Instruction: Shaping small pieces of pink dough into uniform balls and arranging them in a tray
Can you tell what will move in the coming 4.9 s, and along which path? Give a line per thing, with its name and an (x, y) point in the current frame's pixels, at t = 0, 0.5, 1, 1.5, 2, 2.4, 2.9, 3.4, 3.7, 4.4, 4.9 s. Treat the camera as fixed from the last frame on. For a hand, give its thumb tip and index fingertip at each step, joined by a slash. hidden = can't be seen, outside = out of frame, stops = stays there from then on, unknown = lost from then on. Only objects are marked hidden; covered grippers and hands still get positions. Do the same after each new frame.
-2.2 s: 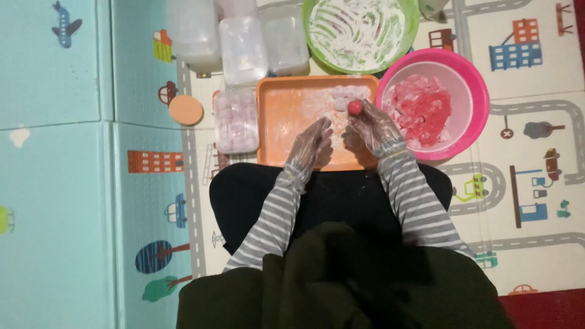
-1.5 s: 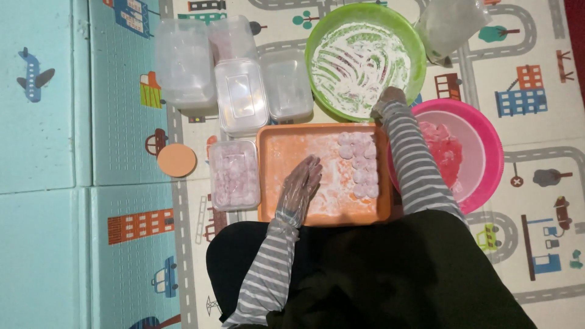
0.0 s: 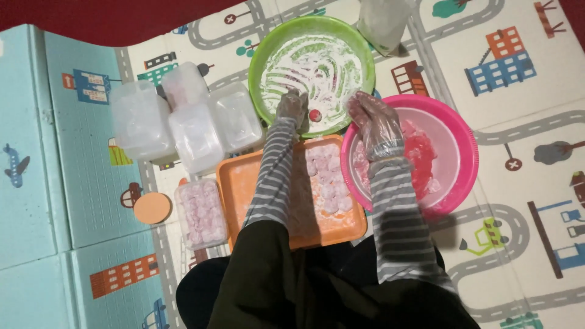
small pink dough ball: (315, 115) (316, 106) (313, 108) (310, 111) (324, 110) (315, 108) (313, 98) (309, 101) (311, 102) stops
left hand: (302, 111)/(306, 100) (313, 98)/(316, 98) (315, 108)/(313, 105) (308, 102)/(308, 102) (328, 117)/(324, 111) (311, 115)/(309, 104) (317, 95)/(315, 90) (313, 106)/(306, 97) (323, 95)/(322, 93) (320, 108)/(317, 99) (313, 102)/(305, 104)
right hand: (347, 109)/(353, 96) (353, 96)/(352, 90) (341, 101)/(340, 96) (344, 99)/(343, 96) (341, 99)/(340, 95) (342, 98)/(341, 95) (331, 106)/(334, 95) (341, 102)/(342, 95) (328, 111)/(333, 96) (325, 114)/(334, 97) (337, 104)/(340, 94)

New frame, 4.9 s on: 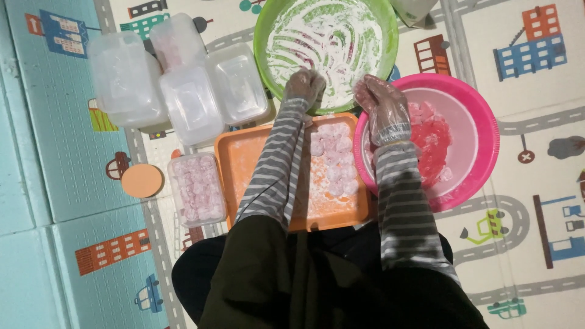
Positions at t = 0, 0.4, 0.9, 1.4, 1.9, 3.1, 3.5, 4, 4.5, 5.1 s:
small pink dough ball: (325, 86) (323, 87) hidden hidden hidden (320, 89) (327, 87) hidden hidden (320, 97)
left hand: (328, 83)/(319, 85) (325, 93)/(321, 87) (325, 89)/(316, 75) (316, 76)/(311, 67) (305, 76)/(303, 75) (318, 82)/(317, 83) (333, 89)/(327, 87) (328, 93)/(321, 86) (326, 89)/(316, 81) (326, 101)/(320, 91)
right hand: (364, 88)/(368, 77) (352, 99)/(362, 83) (368, 82)/(366, 77) (349, 93)/(359, 78) (368, 81)/(367, 75) (370, 80)/(368, 75) (369, 80)/(368, 74) (353, 90)/(362, 76) (372, 78)/(370, 73) (376, 79)/(373, 76)

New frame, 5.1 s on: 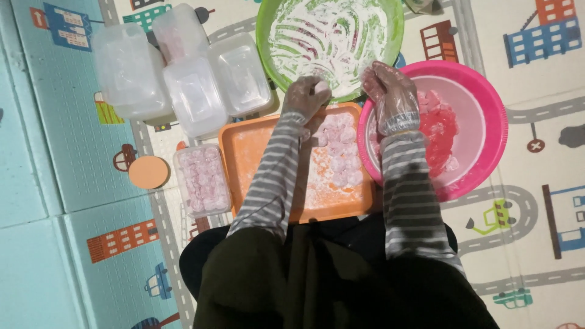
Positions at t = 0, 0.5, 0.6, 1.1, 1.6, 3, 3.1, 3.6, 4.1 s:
small pink dough ball: (322, 88) (327, 151) (324, 151) (326, 155) stops
left hand: (328, 92)/(321, 81) (332, 161)/(325, 146) (329, 162)/(318, 142) (333, 162)/(321, 153) (331, 164)/(317, 148) (359, 205)/(348, 190) (379, 200)/(368, 183) (417, 159)/(413, 126) (415, 163)/(404, 135)
right hand: (378, 68)/(375, 64) (421, 113)/(411, 118) (402, 99)/(395, 91) (404, 115)/(397, 126) (396, 160)/(410, 142) (415, 142)/(416, 135) (410, 142)/(415, 131) (420, 156)/(415, 142) (408, 135)/(408, 129)

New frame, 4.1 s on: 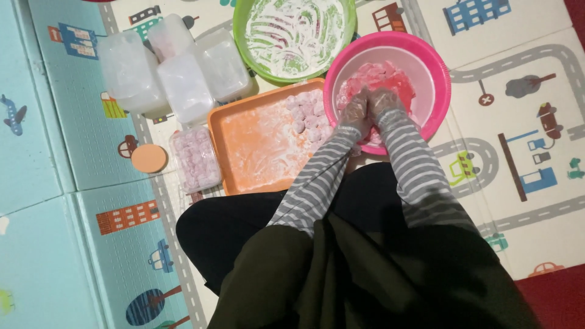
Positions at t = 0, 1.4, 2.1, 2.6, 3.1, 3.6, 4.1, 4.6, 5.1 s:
stretchy pink dough piece: hidden hidden (376, 111) (377, 109) (309, 154) (288, 161) (292, 161) (288, 165) (285, 161)
left hand: (376, 119)/(363, 96) (367, 121)/(367, 97) (382, 112)/(377, 97) (358, 101)/(362, 96) (313, 158)/(306, 141) (292, 164)/(285, 151) (284, 161)/(279, 156) (274, 164)/(269, 161) (271, 163)/(265, 159)
right hand: (373, 103)/(373, 98) (378, 110)/(386, 102) (373, 115)/(377, 108) (385, 123)/(389, 116) (315, 166)/(320, 133) (287, 177)/(288, 153) (282, 171)/(283, 154) (292, 166)/(294, 153) (295, 159)/(296, 146)

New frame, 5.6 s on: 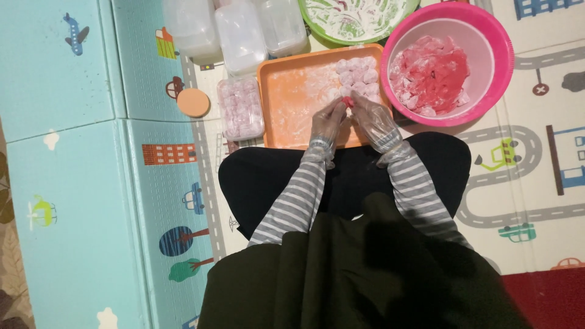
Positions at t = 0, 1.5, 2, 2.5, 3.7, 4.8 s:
stretchy pink dough piece: (347, 101) (345, 108) (345, 106) (343, 99) (326, 119) (340, 112)
left hand: (345, 100)/(342, 95) (341, 107)/(333, 103) (333, 105)/(325, 104) (325, 102)/(321, 100) (331, 121)/(324, 112) (325, 113)/(322, 111)
right hand: (349, 106)/(349, 92) (345, 105)/(349, 96) (352, 101)/(357, 94) (358, 95)/(362, 83) (322, 122)/(325, 105) (355, 105)/(355, 94)

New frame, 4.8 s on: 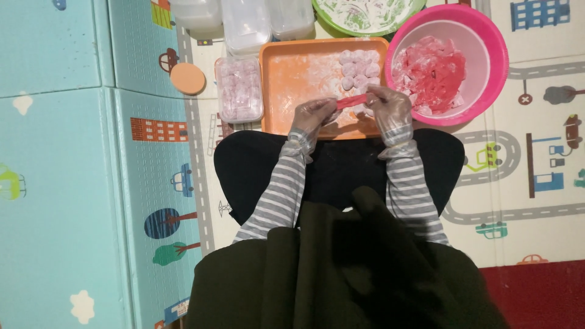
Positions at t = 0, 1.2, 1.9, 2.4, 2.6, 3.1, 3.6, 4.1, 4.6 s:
stretchy pink dough piece: (350, 101) (345, 109) (349, 101) (338, 99) (336, 98) (335, 98) (334, 96) (340, 94) (350, 96)
left hand: (336, 101)/(331, 99) (338, 107)/(333, 104) (331, 102)/(330, 99) (342, 103)/(333, 94) (338, 100)/(329, 94) (335, 100)/(328, 94) (335, 96)/(328, 92) (340, 95)/(333, 90) (349, 95)/(344, 89)
right hand: (366, 96)/(368, 85) (351, 108)/(356, 99) (361, 98)/(366, 87) (347, 109)/(350, 90) (394, 88)/(397, 81) (414, 80)/(414, 81) (435, 73)/(430, 68) (412, 62)/(416, 56) (353, 99)/(357, 85)

